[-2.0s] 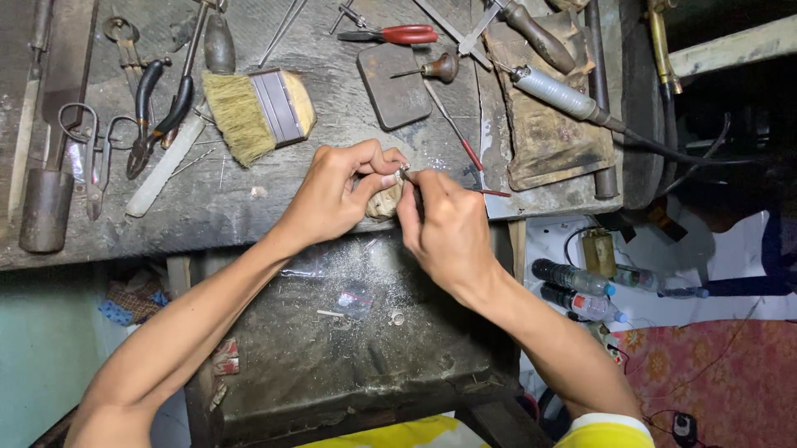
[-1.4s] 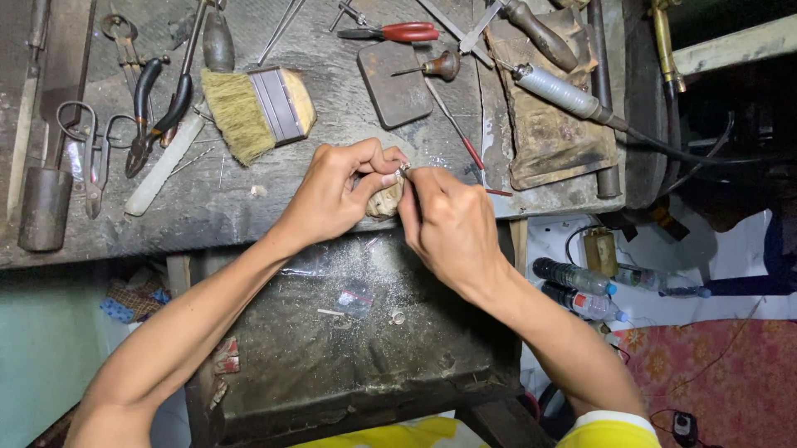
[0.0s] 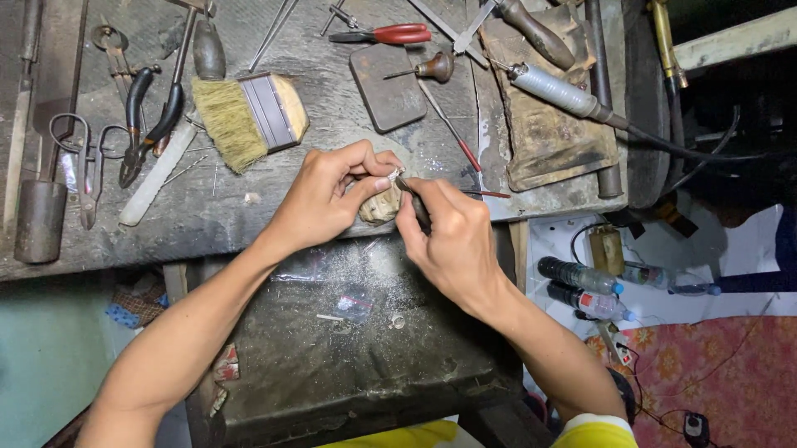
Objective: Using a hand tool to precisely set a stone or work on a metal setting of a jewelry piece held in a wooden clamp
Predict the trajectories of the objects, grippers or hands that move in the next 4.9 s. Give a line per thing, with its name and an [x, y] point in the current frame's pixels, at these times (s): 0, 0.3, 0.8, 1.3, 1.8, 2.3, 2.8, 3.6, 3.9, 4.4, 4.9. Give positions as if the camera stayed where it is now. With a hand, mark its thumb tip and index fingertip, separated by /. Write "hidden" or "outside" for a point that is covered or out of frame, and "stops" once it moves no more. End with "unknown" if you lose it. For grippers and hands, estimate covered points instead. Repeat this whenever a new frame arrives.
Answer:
pusher tool with gray cylindrical handle: [417, 204] [415, 205] [412, 205] [409, 203] [404, 200] [423, 199] [450, 178] [442, 3] [427, 12] [461, 20] [456, 23]
left hand: [388, 180]/[386, 179] [386, 181]/[382, 181] [386, 182]/[383, 178] [385, 184]/[384, 180] [385, 182]/[385, 181] [385, 183]/[385, 180] [384, 182]/[388, 166] [385, 180]/[397, 140] [384, 179]/[396, 140] [386, 181]/[396, 141] [385, 179]/[394, 153]
right hand: [409, 196]/[403, 188] [405, 195]/[401, 186] [404, 193]/[399, 186] [404, 193]/[399, 187] [401, 195]/[400, 193] [413, 190]/[411, 183] [437, 165]/[435, 147] [452, 4]/outside [441, 20]/outside [418, 71]/[412, 46] [445, 51]/[429, 31]

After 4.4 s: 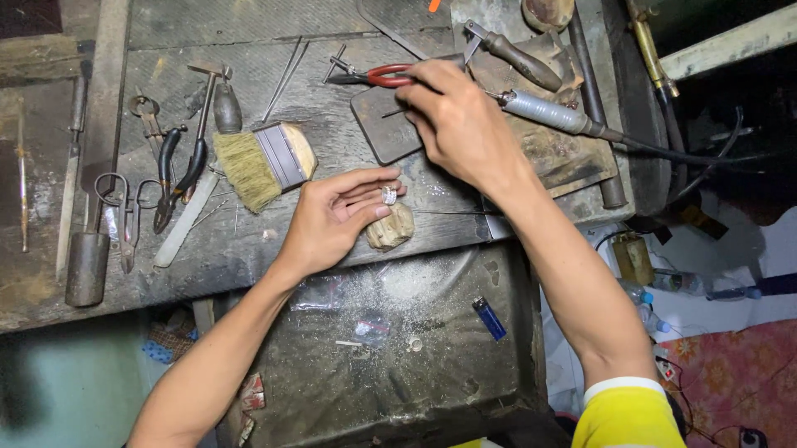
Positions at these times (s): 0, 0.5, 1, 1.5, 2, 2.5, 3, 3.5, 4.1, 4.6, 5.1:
small silver ring: [390, 195] [387, 195] [391, 194] [400, 204] stops
graver with round wooden handle: [396, 112] [396, 112] [410, 111] [456, 204] [448, 234] [442, 231] [442, 228] [439, 229] [434, 227] [432, 221] [432, 220]
left hand: [389, 211]/[396, 174] [388, 210]/[395, 185] [386, 201]/[389, 182] [393, 213]/[393, 202] [395, 213]/[404, 198] stops
right hand: [411, 109]/[404, 88] [435, 89]/[418, 73] [440, 114]/[418, 101] [444, 206]/[426, 178] [427, 228]/[408, 213] [420, 220]/[402, 213] [422, 218]/[405, 213] [420, 217]/[403, 213] [421, 216]/[410, 218] [421, 217]/[412, 222] [420, 218]/[414, 223]

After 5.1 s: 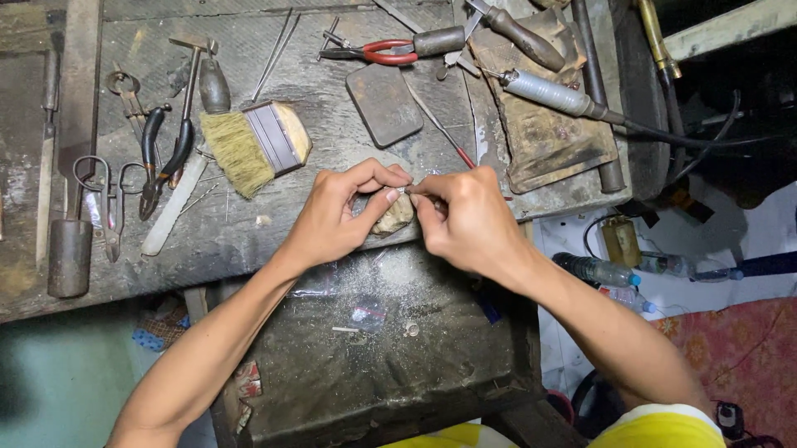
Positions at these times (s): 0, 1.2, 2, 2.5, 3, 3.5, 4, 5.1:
graver with round wooden handle: [436, 204] [416, 194] [426, 195] [432, 195] [431, 196] [430, 197] [429, 197] [450, 209]
right hand: [420, 202]/[413, 207] [420, 204]/[420, 216] [421, 208]/[420, 217] [418, 200]/[420, 209] [420, 201]/[425, 210] [422, 208]/[420, 216] [421, 201]/[425, 209] [415, 198]/[427, 216]

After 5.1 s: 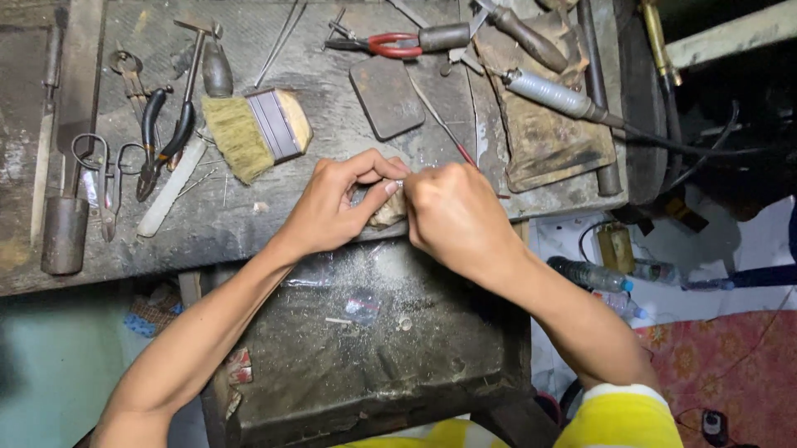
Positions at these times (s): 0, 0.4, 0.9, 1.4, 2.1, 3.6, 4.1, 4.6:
graver with round wooden handle: [449, 202] [456, 207] [484, 275] [468, 235] [444, 216] [443, 206] [441, 205] [440, 197]
right hand: [414, 191]/[425, 209] [437, 205]/[432, 203] [458, 268]/[456, 241] [446, 223]/[435, 202] [421, 196]/[404, 187] [425, 192]/[407, 186] [424, 191]/[409, 190] [424, 190]/[418, 193]

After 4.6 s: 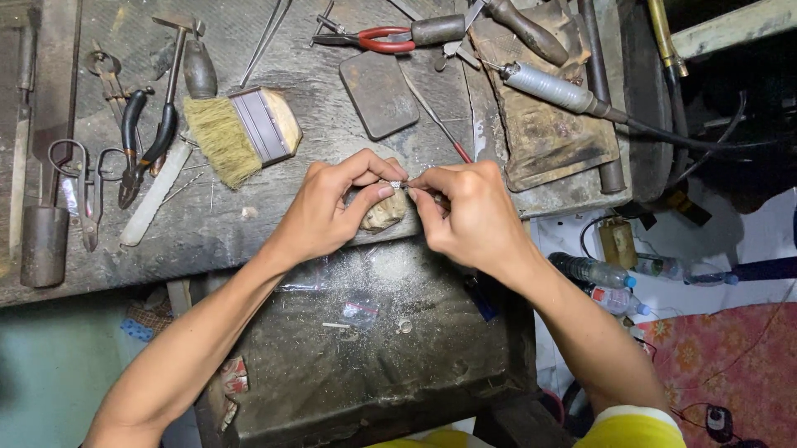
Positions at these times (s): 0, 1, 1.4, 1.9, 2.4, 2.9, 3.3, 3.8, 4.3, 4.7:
graver with round wooden handle: [436, 199] [427, 194] [407, 189] [407, 190] [407, 189] [422, 193] [407, 188] stops
right hand: [419, 192]/[413, 196] [419, 197]/[418, 204] [419, 199]/[418, 208] [419, 199]/[420, 209] [417, 197]/[421, 209] [418, 195]/[416, 206] [416, 198]/[416, 208] stops

